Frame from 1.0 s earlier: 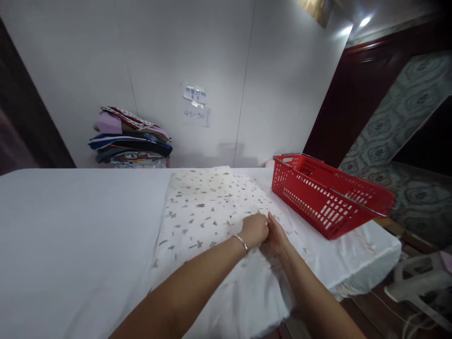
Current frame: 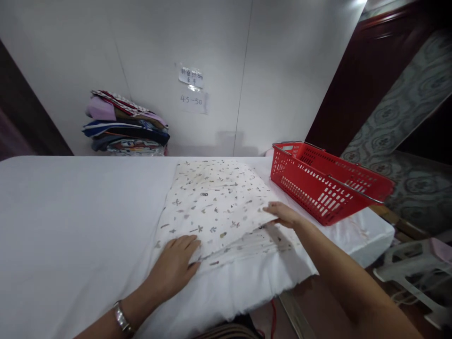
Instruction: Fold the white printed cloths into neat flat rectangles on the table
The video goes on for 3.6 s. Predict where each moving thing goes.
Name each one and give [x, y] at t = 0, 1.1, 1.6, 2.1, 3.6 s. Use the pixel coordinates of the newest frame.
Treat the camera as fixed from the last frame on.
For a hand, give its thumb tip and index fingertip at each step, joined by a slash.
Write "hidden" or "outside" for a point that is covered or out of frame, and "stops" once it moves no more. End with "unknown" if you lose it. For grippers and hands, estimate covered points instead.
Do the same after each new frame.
white printed cloth: [215, 201] [221, 202] [218, 203] [229, 209] [168, 221]
left hand: [195, 262]/[202, 244] [185, 269]/[196, 263] [176, 276]/[182, 263] [167, 284]/[176, 260] [172, 300]/[180, 260]
right hand: [262, 211]/[265, 211] [299, 234]/[304, 239] [297, 237]/[300, 236] [299, 234]/[302, 233] [196, 293]/[198, 273]

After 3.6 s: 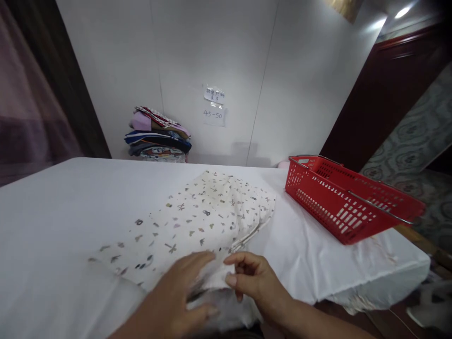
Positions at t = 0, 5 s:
white printed cloth: [201, 218] [190, 206]
left hand: [204, 289]/[209, 255] [144, 254]/[151, 244]
right hand: [228, 283]/[226, 267] [246, 246]/[243, 239]

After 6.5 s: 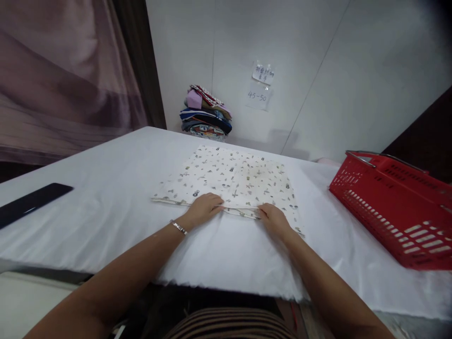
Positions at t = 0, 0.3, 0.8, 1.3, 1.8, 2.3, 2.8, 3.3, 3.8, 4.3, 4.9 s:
right hand: [259, 210]/[256, 213] [260, 210]/[255, 209] [262, 214]/[256, 218] [256, 216]/[252, 218] [259, 214]/[254, 215] [254, 219]/[254, 217] [261, 215]/[253, 212] [264, 210]/[256, 206] [256, 216]/[251, 214] [258, 214]/[252, 213] [262, 210]/[254, 206]

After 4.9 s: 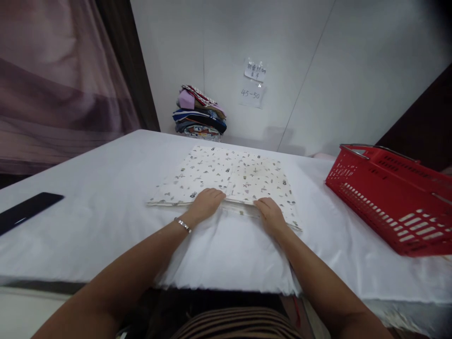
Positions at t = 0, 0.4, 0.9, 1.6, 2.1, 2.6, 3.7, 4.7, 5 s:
white printed cloth: [232, 176] [232, 177] [232, 179] [232, 178] [232, 173] [230, 179] [238, 182] stops
left hand: [217, 201]/[224, 201] [220, 205]/[224, 206] [219, 205]/[225, 207] [219, 202]/[222, 205] [221, 199]/[224, 204] [221, 210]/[226, 212] [221, 212]/[224, 206] [157, 201]/[155, 207] [154, 199]/[151, 203]
right hand: [260, 208]/[252, 205] [255, 214]/[248, 212] [259, 214]/[249, 209] [267, 216]/[258, 213] [281, 208]/[274, 208] [304, 220]/[292, 215] [227, 212]/[222, 211] stops

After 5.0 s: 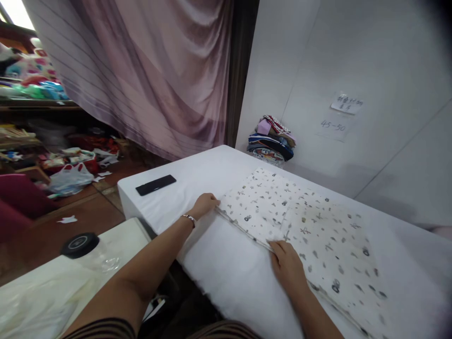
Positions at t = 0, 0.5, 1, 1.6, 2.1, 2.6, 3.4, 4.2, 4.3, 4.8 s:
left hand: [219, 203]/[216, 204] [219, 201]/[218, 205] [220, 207]/[216, 209] [222, 206]/[217, 209] [220, 210]/[216, 210] [215, 203]/[216, 202] [226, 215]/[228, 217] [228, 214]/[228, 217] [231, 217]/[228, 222] [236, 222]/[234, 226]
right hand: [274, 252]/[268, 243] [274, 252]/[268, 243] [274, 252]/[269, 243] [275, 252]/[268, 244] [275, 253]/[268, 244] [271, 252]/[264, 247] [250, 235]/[250, 237] [252, 230]/[250, 230] stops

